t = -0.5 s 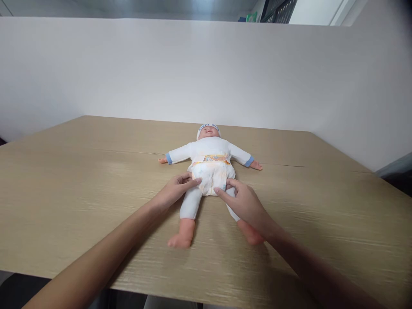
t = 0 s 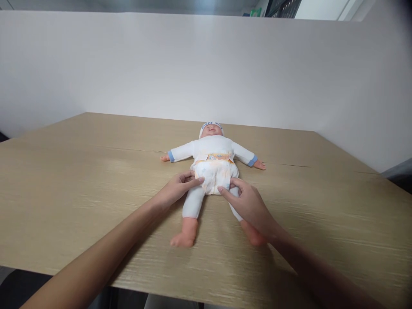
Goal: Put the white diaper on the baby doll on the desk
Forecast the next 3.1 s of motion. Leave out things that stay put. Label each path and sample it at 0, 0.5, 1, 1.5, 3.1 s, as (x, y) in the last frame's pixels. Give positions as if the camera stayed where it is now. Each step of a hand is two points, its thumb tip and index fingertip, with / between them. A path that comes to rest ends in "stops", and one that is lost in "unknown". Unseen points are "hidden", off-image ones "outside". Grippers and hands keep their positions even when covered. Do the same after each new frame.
baby doll in white outfit: (213, 160) (213, 160) (213, 160) (213, 162) outside
white diaper: (214, 175) (215, 175) (215, 174) (214, 175) outside
left hand: (207, 179)/(206, 181) (205, 177)/(198, 176) (186, 175)/(181, 168) (190, 155)/(180, 150) unknown
right hand: (220, 186)/(222, 189) (223, 187)/(226, 190) (238, 191)/(235, 188) (236, 160)/(242, 151) outside

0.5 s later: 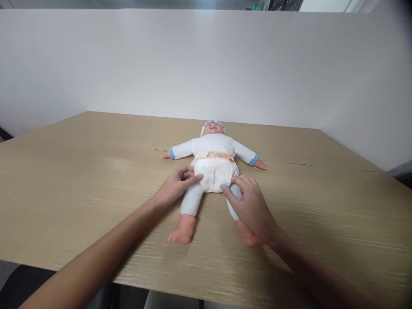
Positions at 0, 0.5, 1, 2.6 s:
baby doll in white outfit: (214, 159) (214, 159) (214, 160) outside
white diaper: (215, 173) (216, 173) (215, 174) outside
left hand: (205, 175)/(198, 175) (186, 173)/(181, 167) (190, 153)/(180, 148) unknown
right hand: (224, 185)/(227, 188) (239, 190)/(236, 186) (237, 158)/(243, 149) outside

